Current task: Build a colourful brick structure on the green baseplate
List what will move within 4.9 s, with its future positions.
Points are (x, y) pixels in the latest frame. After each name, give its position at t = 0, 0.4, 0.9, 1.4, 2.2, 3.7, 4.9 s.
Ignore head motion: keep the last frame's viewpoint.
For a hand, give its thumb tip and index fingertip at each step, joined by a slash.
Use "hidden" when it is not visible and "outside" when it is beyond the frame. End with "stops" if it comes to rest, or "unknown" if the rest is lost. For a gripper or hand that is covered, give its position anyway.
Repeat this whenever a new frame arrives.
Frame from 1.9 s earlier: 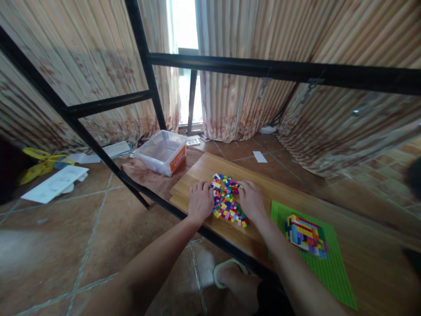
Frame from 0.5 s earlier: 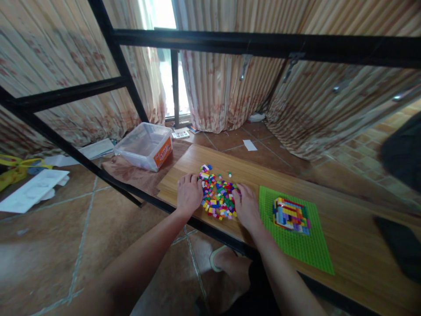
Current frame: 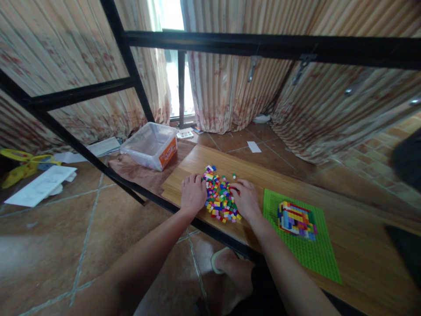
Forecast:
small purple brick: hidden hidden hidden hidden (224, 186) (293, 219) hidden
right hand: (233, 189)/(229, 187) (240, 191)/(235, 192) (238, 193)/(235, 198) (222, 177)/(219, 178) (226, 185)/(221, 186) (298, 225)/(290, 222) (219, 220)/(218, 217)

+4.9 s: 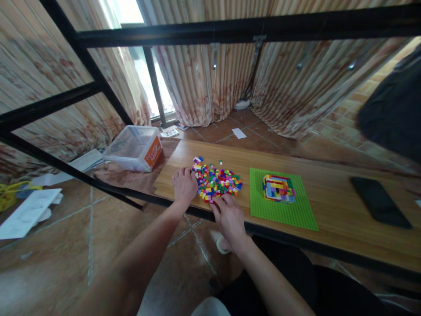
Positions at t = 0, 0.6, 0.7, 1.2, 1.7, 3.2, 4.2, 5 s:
right hand: (212, 203)/(211, 202) (232, 187)/(228, 183) (234, 186)/(229, 183) (240, 185)/(236, 183) (234, 183)/(229, 181) (226, 182)/(223, 181) (238, 181)/(233, 182) (237, 194)/(233, 194)

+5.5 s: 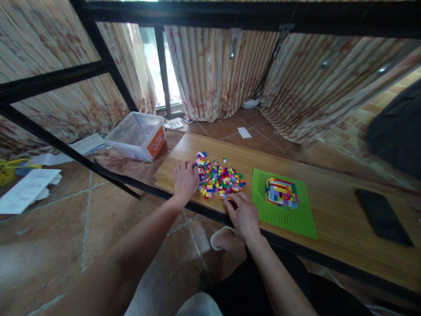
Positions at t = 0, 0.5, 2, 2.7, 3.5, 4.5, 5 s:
small lilac brick: (224, 198) (228, 195) (282, 193) (284, 193) hidden (278, 199) (280, 194)
right hand: (225, 200)/(224, 199) (228, 196)/(225, 197) (287, 196)/(278, 194) (283, 193)/(284, 192) (255, 205)/(249, 203) (279, 201)/(275, 200) (283, 198)/(277, 197)

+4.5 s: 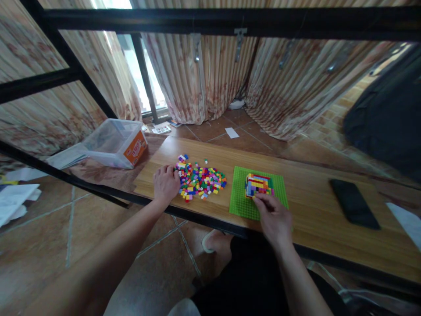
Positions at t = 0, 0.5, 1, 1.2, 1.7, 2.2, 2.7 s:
green baseplate with colourful brick structure: (259, 192) (259, 192) (259, 192) (259, 192) (259, 192) (261, 192) (268, 197)
small lilac brick: (254, 197) (257, 191) (257, 190) (258, 189) (257, 188) hidden hidden
right hand: (254, 198)/(252, 197) (259, 194)/(255, 194) (260, 194)/(256, 193) (259, 193)/(257, 192) (256, 189)/(257, 189) (258, 197)/(260, 174) (261, 197)/(279, 181)

